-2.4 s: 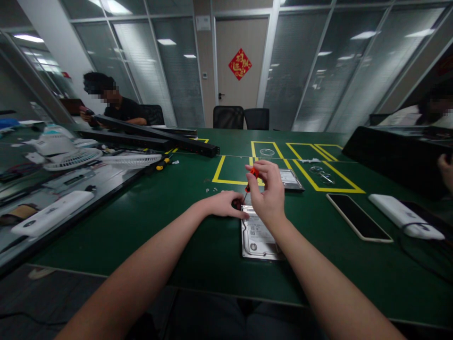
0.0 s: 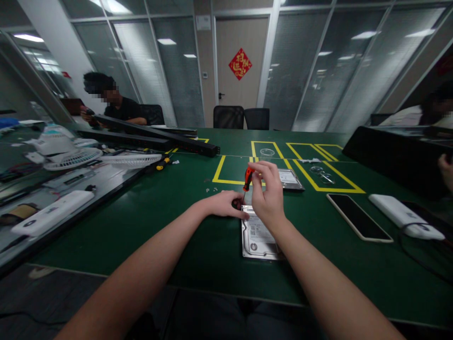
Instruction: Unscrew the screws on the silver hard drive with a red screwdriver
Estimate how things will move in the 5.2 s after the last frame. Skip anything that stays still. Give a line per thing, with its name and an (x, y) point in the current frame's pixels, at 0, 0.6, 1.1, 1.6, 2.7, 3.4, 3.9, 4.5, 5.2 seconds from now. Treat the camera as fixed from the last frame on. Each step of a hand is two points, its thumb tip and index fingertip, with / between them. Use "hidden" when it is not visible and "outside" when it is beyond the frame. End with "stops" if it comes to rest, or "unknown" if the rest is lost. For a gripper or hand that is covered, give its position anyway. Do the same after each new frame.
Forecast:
right hand: (257, 174)/(247, 166) (253, 174)/(249, 168) (251, 175)/(251, 168) (248, 176)/(251, 168) stops

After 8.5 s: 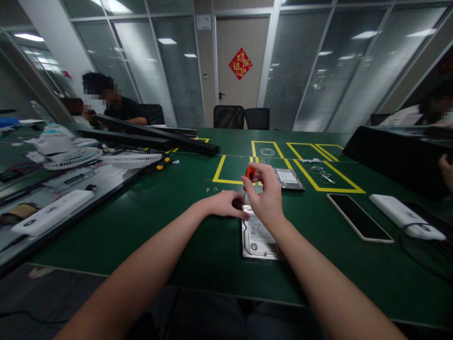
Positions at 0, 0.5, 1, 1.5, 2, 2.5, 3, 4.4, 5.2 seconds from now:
right hand: (246, 177)/(247, 167) (255, 176)/(245, 165) (249, 176)/(248, 167) (246, 177)/(246, 166) (256, 175)/(244, 165) (254, 175)/(246, 166) (248, 177)/(250, 167) (256, 175)/(247, 166) (250, 176)/(250, 168)

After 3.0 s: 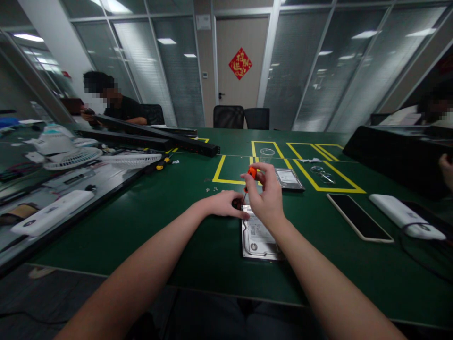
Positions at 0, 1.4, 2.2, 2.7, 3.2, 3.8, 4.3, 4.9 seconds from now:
right hand: (248, 177)/(250, 167) (256, 175)/(247, 166) (250, 176)/(250, 168) (247, 177)/(246, 166) (255, 176)/(245, 167) (251, 175)/(247, 168) (248, 177)/(248, 166) (258, 175)/(246, 167)

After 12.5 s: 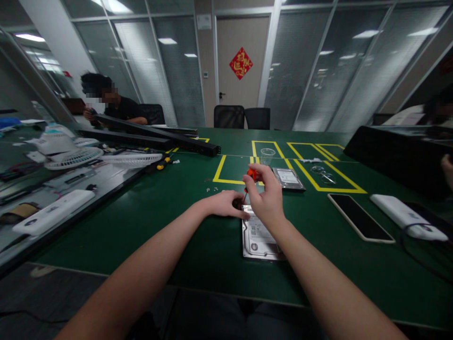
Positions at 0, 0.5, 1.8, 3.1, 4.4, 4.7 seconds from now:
right hand: (246, 177)/(247, 168) (257, 176)/(246, 167) (248, 177)/(249, 166) (255, 175)/(245, 166) (251, 175)/(244, 166) (251, 176)/(244, 166)

